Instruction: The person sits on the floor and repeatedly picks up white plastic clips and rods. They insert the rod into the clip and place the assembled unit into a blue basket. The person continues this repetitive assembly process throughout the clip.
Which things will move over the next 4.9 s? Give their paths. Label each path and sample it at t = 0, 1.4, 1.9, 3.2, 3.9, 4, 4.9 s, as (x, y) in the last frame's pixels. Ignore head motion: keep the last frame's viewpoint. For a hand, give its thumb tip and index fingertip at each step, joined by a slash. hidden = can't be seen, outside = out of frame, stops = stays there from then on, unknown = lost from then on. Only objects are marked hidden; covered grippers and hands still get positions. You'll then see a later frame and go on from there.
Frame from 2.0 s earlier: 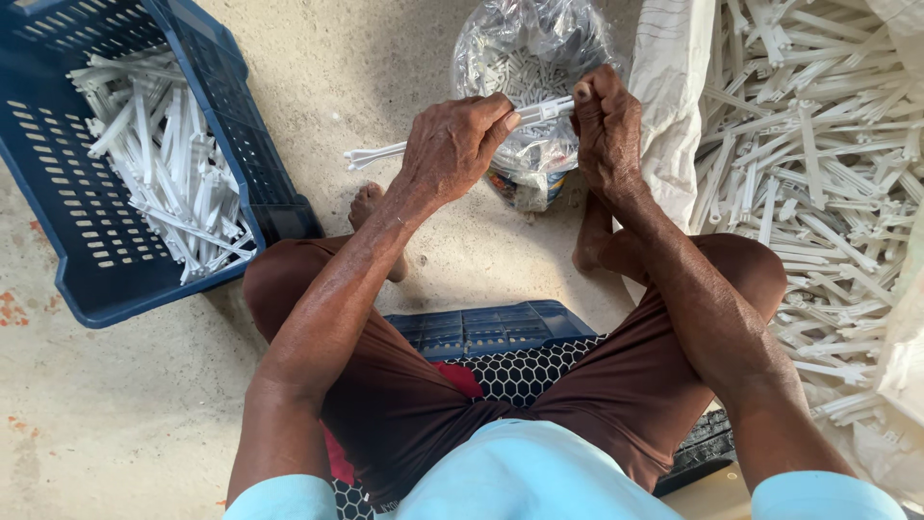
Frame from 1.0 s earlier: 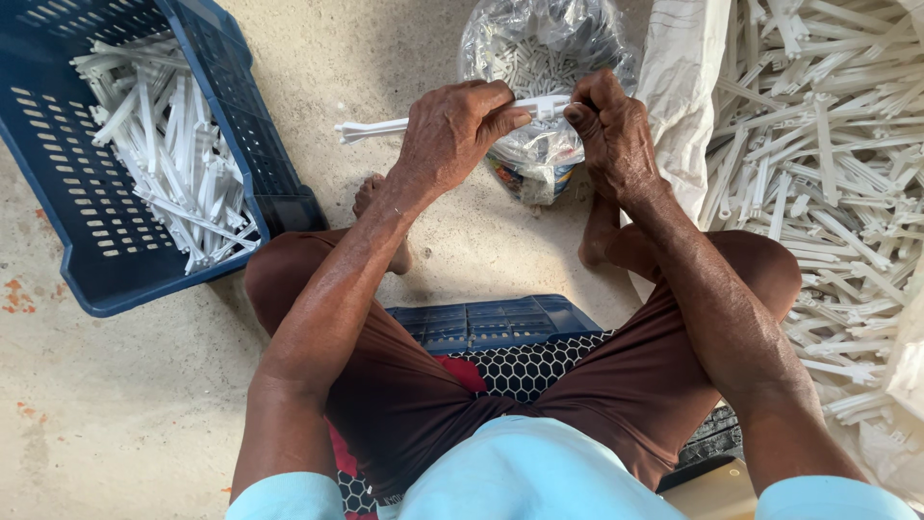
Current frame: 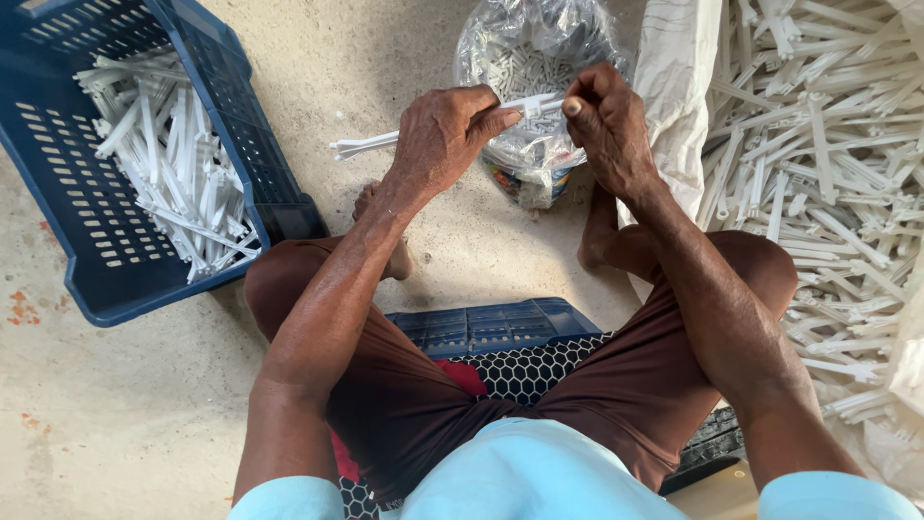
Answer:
right hand: (572, 104)/(576, 104) (568, 91)/(572, 133) (562, 97)/(558, 122) (565, 97)/(575, 105) (564, 101)/(572, 115) (562, 103)/(571, 123) (558, 97)/(570, 96)

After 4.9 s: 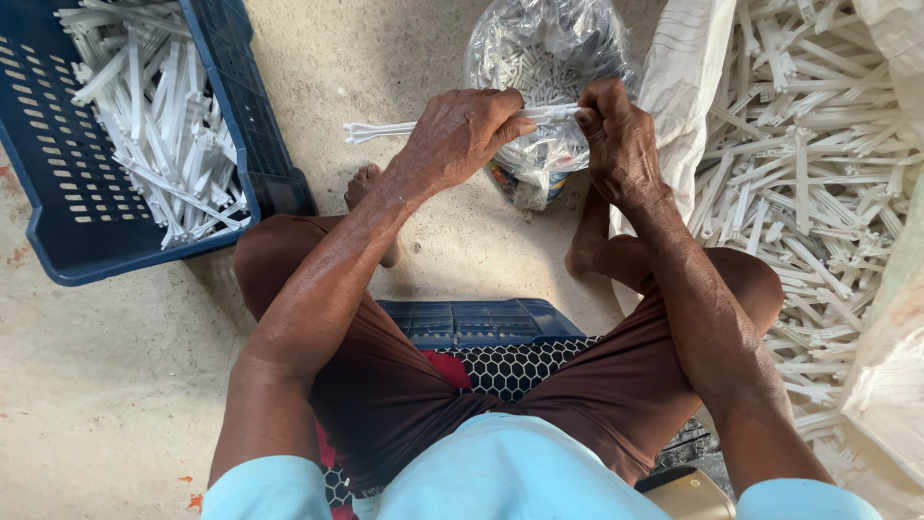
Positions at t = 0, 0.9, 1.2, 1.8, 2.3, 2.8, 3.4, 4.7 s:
left hand: (531, 130)/(506, 135) (528, 125)/(500, 131) (529, 133)/(506, 137) (527, 129)/(500, 129) (525, 124)/(498, 123) (532, 140)/(514, 110) (341, 78)/(309, 21) (545, 127)/(527, 97)
right hand: (578, 108)/(589, 108) (570, 103)/(582, 105) (567, 107)/(577, 106) (569, 97)/(577, 121) (562, 100)/(572, 120) (621, 113)/(608, 113) (682, 108)/(649, 125) (710, 284)/(716, 285)

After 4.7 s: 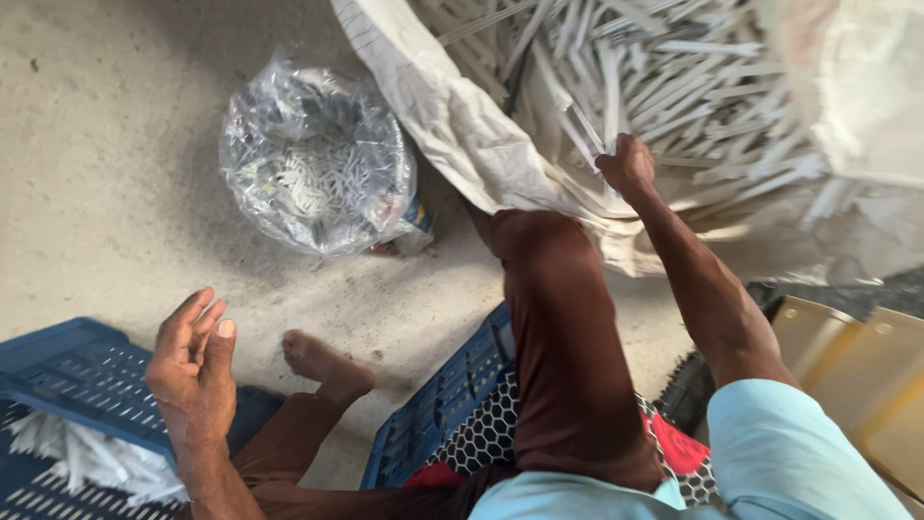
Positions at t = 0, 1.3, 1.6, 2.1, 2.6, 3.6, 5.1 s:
long white plastic clip: (583, 133) (207, 382) (186, 365) (210, 351) (209, 326) (162, 368) (155, 363)
long white plastic clip: (612, 108) (291, 449) (299, 395) (361, 374) (376, 402) hidden (201, 334)
long white plastic clip: hidden (290, 465) (286, 407) (339, 384) (357, 415) (809, 322) hidden
left hand: (229, 319)/(206, 294) (243, 430)/(256, 373) (202, 413)/(236, 395) (198, 400)/(242, 383) (194, 370)/(214, 356) (133, 367)/(167, 345) (188, 365)/(195, 361)
right hand: (599, 159)/(607, 152) (321, 500)/(320, 480) (327, 435)/(323, 431) (379, 406)/(374, 402) (389, 429)/(388, 436) (819, 321)/(771, 307) (307, 251)/(283, 231)

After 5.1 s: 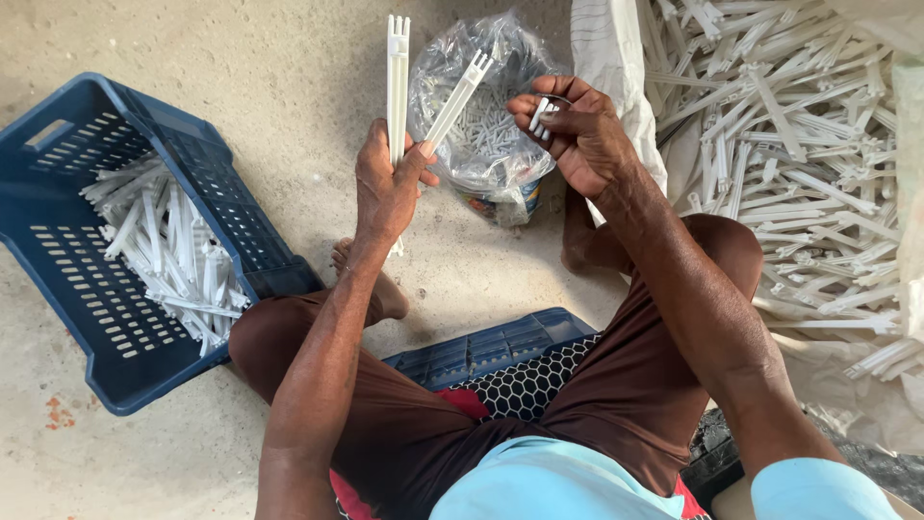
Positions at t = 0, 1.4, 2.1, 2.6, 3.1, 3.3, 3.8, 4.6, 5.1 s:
long white plastic clip: (397, 127) (416, 129) (420, 127) (419, 130) (421, 132) (419, 130) (417, 133) (411, 128) (408, 128)
long white plastic clip: (440, 127) (434, 160) (436, 160) (428, 163) (436, 159) (432, 162) (431, 165) (415, 164) (412, 166)
small white plastic rods: (544, 118) (542, 90) (525, 105) (520, 116) (522, 119) hidden hidden hidden hidden
left hand: (423, 141)/(412, 148) (433, 153)/(429, 152) (433, 156)/(429, 155) (434, 159)/(425, 156) (434, 156)/(429, 154) (434, 156)/(429, 156) (431, 160)/(429, 157) (427, 155)/(418, 149) (425, 155)/(417, 146)
right hand: (547, 112)/(546, 88) (550, 87)/(558, 79) (528, 108)/(533, 94) (524, 115)/(526, 105) (521, 118)/(524, 112) (517, 118)/(528, 123) (526, 95)/(536, 130) (510, 106)/(521, 114) (504, 116)/(518, 118)

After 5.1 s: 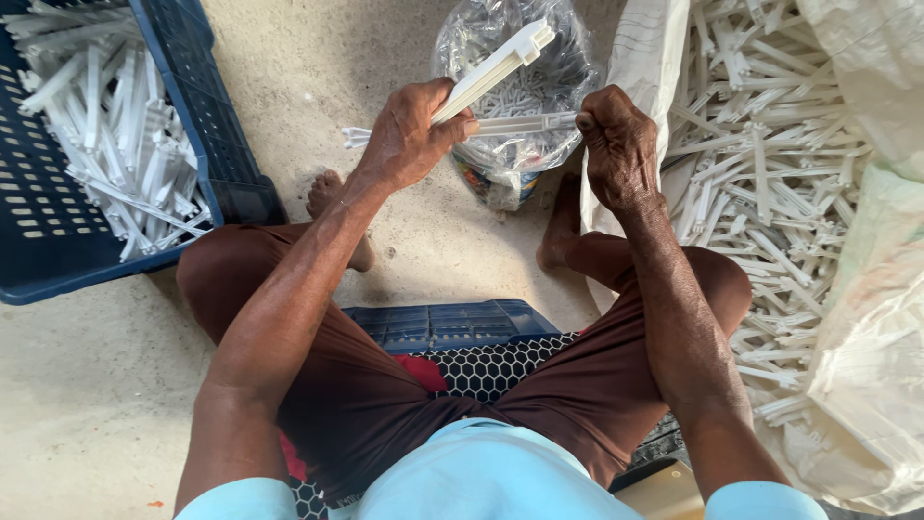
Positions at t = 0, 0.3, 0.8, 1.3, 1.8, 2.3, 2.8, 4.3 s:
right hand: (577, 110)/(585, 117) (576, 111)/(581, 122) (581, 112)/(582, 129) (601, 102)/(589, 106) (600, 97)/(582, 122) (592, 106)/(587, 140) (584, 104)/(591, 115) (587, 101)/(586, 139)

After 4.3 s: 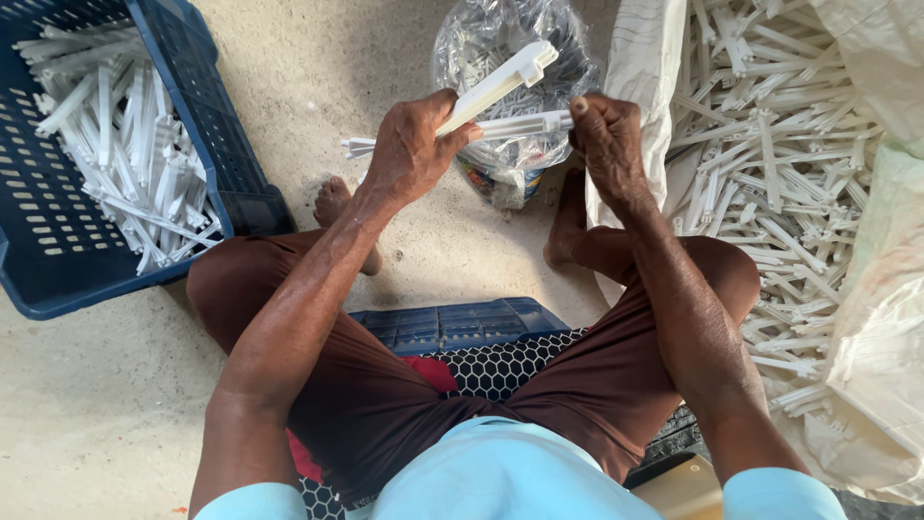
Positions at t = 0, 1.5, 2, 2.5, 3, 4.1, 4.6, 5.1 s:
right hand: (582, 100)/(582, 138) (590, 99)/(591, 110) (586, 96)/(581, 123) (581, 96)/(591, 126) (580, 103)/(594, 105) (569, 112)/(582, 121) (571, 110)/(594, 145) (570, 103)/(574, 147)

